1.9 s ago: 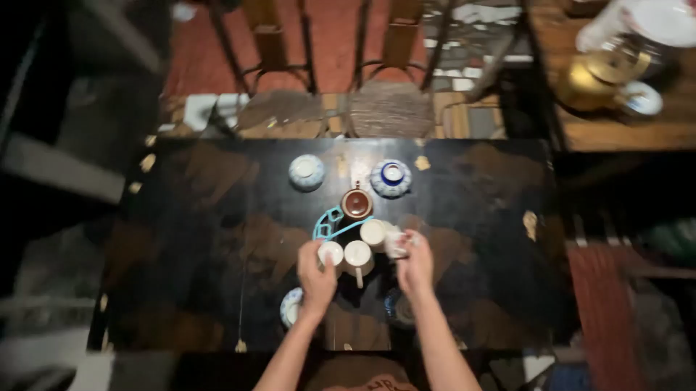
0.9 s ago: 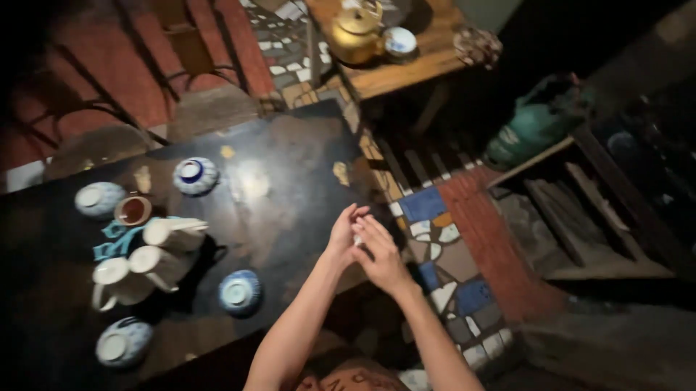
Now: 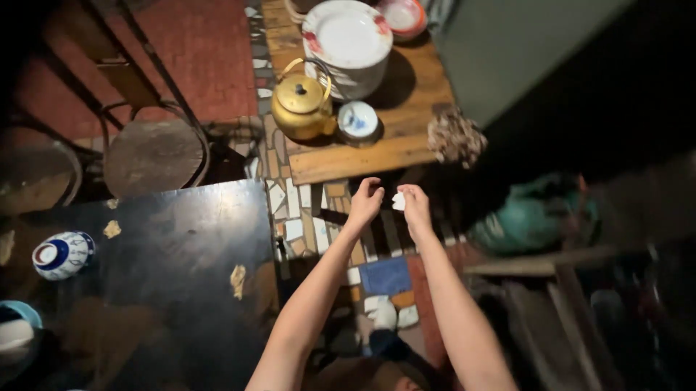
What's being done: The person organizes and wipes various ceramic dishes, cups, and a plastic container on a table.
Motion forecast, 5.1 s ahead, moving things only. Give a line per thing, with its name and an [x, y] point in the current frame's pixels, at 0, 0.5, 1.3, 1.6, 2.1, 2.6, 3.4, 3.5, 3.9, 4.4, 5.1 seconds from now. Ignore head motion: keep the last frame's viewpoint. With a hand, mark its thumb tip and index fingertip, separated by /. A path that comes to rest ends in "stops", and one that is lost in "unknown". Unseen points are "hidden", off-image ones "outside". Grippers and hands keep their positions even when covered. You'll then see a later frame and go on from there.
white bowl with blue floral pattern: [357, 119] [365, 137] [384, 135] [358, 186] [231, 379] outside outside outside outside outside outside
crumpled white tissue: [398, 201] [389, 147] [403, 161] [389, 204] [282, 349] outside outside outside outside outside outside
left hand: [382, 188]/[377, 180] [367, 152]/[355, 140] [377, 146]/[351, 141] [338, 183]/[350, 177] outside/[228, 354] outside outside outside outside outside outside
right hand: [405, 187]/[398, 188] [378, 144]/[389, 144] [401, 143]/[398, 130] [380, 189]/[372, 166] [266, 349]/[245, 322] outside outside outside outside outside outside

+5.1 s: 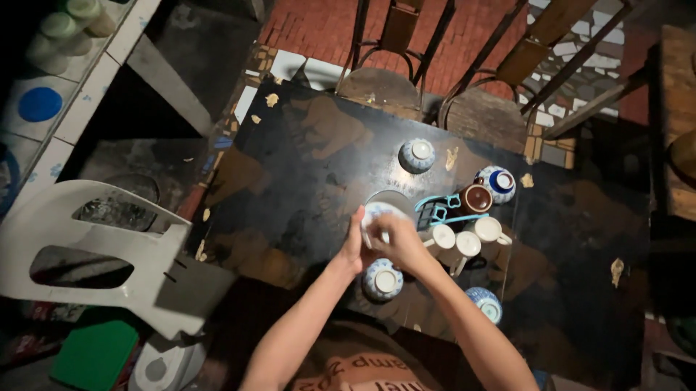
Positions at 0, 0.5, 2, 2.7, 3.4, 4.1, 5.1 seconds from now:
white bowl with blue floral pattern: [388, 216] [386, 226] [398, 220] [404, 221] [405, 226] stops
crumpled white tissue: [372, 225] hidden [385, 227] hidden hidden [398, 214] hidden
left hand: [360, 205]/[387, 207] [360, 208]/[394, 214] [369, 206]/[397, 216] [374, 203]/[407, 215] [385, 205]/[410, 214] [379, 208]/[402, 212] [380, 208]/[405, 216]
right hand: [371, 241]/[371, 230] [391, 219]/[385, 205] [381, 235]/[383, 225] [390, 245]/[395, 237] [414, 241]/[407, 226] [410, 227]/[407, 207] [406, 249]/[402, 239]

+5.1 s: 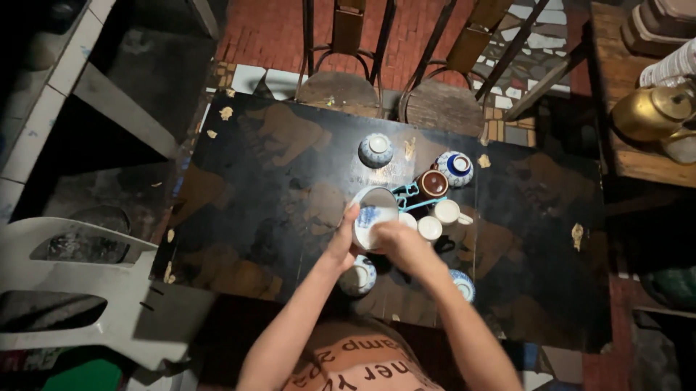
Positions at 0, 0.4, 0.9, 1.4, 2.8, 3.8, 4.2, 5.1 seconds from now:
white bowl with blue floral pattern: [374, 216] [376, 213] [391, 217] [384, 213] [388, 218] [390, 215] [380, 199] [384, 207]
crumpled white tissue: hidden hidden hidden [412, 210] hidden [417, 194] [403, 233] [382, 203]
left hand: [352, 201]/[378, 207] [362, 204]/[368, 191] [355, 214]/[357, 191] [383, 233]/[382, 214] [389, 240]/[388, 222] [381, 237]/[388, 219] [363, 207]/[370, 188] [367, 213]/[372, 194]
right hand: [382, 238]/[377, 229] [378, 239]/[373, 227] [413, 210]/[403, 200] [409, 208]/[417, 188] [402, 215]/[399, 204] [418, 198]/[412, 186] [399, 236]/[412, 221] [392, 215]/[390, 201]

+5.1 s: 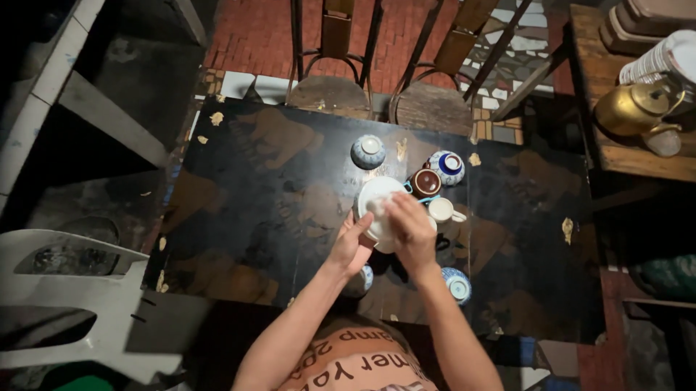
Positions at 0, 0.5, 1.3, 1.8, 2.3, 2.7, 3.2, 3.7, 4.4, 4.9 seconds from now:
white bowl with blue floral pattern: [384, 209] [384, 208] [395, 217] [391, 209] [395, 215] [379, 202] [392, 222] [364, 202] [366, 199] [370, 203]
crumpled white tissue: [383, 204] [397, 207] [411, 203] [421, 201] [410, 202] [400, 203] [386, 221] [372, 241] [356, 229] [386, 231]
left hand: [368, 215]/[372, 196] [368, 217]/[374, 198] [388, 228]/[393, 207] [374, 216]/[381, 199] [368, 213]/[382, 208] [351, 202]/[372, 193] [369, 221]/[383, 209] [338, 205]/[357, 195] [344, 213]/[356, 200] [355, 223]/[367, 210]
right hand: [393, 216]/[390, 203] [403, 224]/[398, 209] [413, 206]/[408, 189] [420, 204]/[416, 185] [379, 221]/[372, 201] [404, 213]/[407, 192] [391, 209]/[383, 194] [381, 236]/[381, 224] [375, 244]/[367, 228] [399, 216]/[397, 207]

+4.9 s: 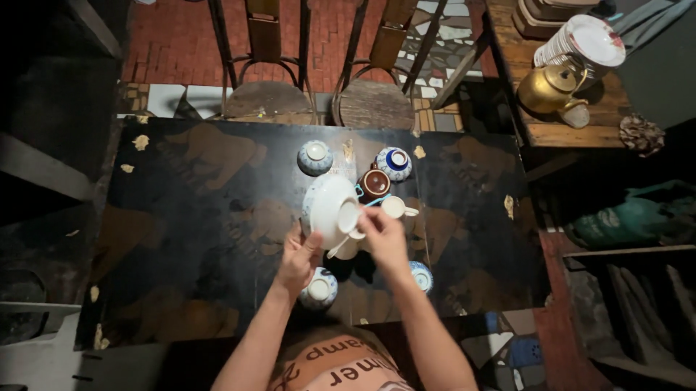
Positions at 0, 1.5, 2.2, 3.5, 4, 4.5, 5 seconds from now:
white bowl with blue floral pattern: [331, 210] [336, 236] [333, 237] [330, 229] [335, 228] [343, 238] [352, 227]
crumpled white tissue: [350, 235] [335, 223] hidden [324, 256] [324, 257] [360, 206] [369, 198]
left hand: [319, 233]/[328, 217] [312, 218]/[324, 208] [310, 220]/[320, 210] [308, 217]/[315, 205] [309, 216]/[316, 206] [317, 218]/[337, 220] [365, 250]/[360, 231]
right hand: [361, 217]/[358, 209] [339, 237]/[335, 225] [329, 236]/[323, 221] [336, 260]/[329, 249] [333, 266]/[321, 247] [352, 226]/[356, 202] [376, 200]/[361, 197]

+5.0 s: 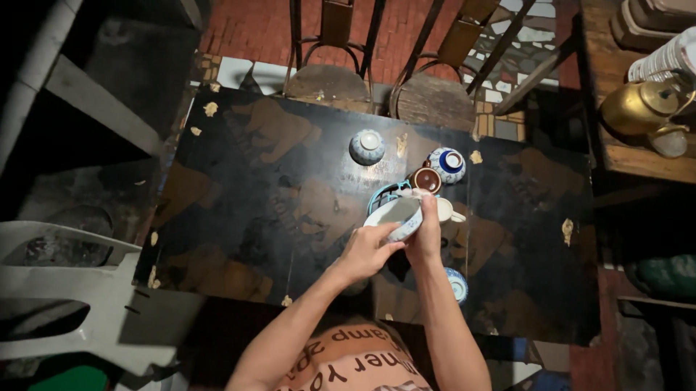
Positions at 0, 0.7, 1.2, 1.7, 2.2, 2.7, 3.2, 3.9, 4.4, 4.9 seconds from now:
white bowl with blue floral pattern: [394, 220] [390, 214] [397, 224] [388, 222] [386, 221] [366, 192] [370, 204] [373, 213] [374, 206] [376, 204]
crumpled white tissue: [416, 194] [404, 196] [421, 194] [398, 199] [408, 190] [365, 243] [377, 225] [387, 206] [385, 233] hidden
left hand: [403, 246]/[402, 226] [385, 235]/[386, 224] [382, 246]/[386, 230] [375, 246]/[379, 231] [372, 239]/[379, 222] [371, 218]/[366, 214] [366, 222]/[366, 207] [362, 227]/[365, 210] [370, 235]/[372, 218] [366, 237]/[376, 228]
right hand: [424, 198]/[408, 191] [414, 201]/[404, 191] [431, 201]/[418, 193] [411, 208]/[399, 199] [413, 194]/[401, 188] [370, 226]/[364, 218] [384, 221]/[388, 208] [385, 216]/[387, 201] [389, 211]/[383, 201] [387, 225]/[377, 213]

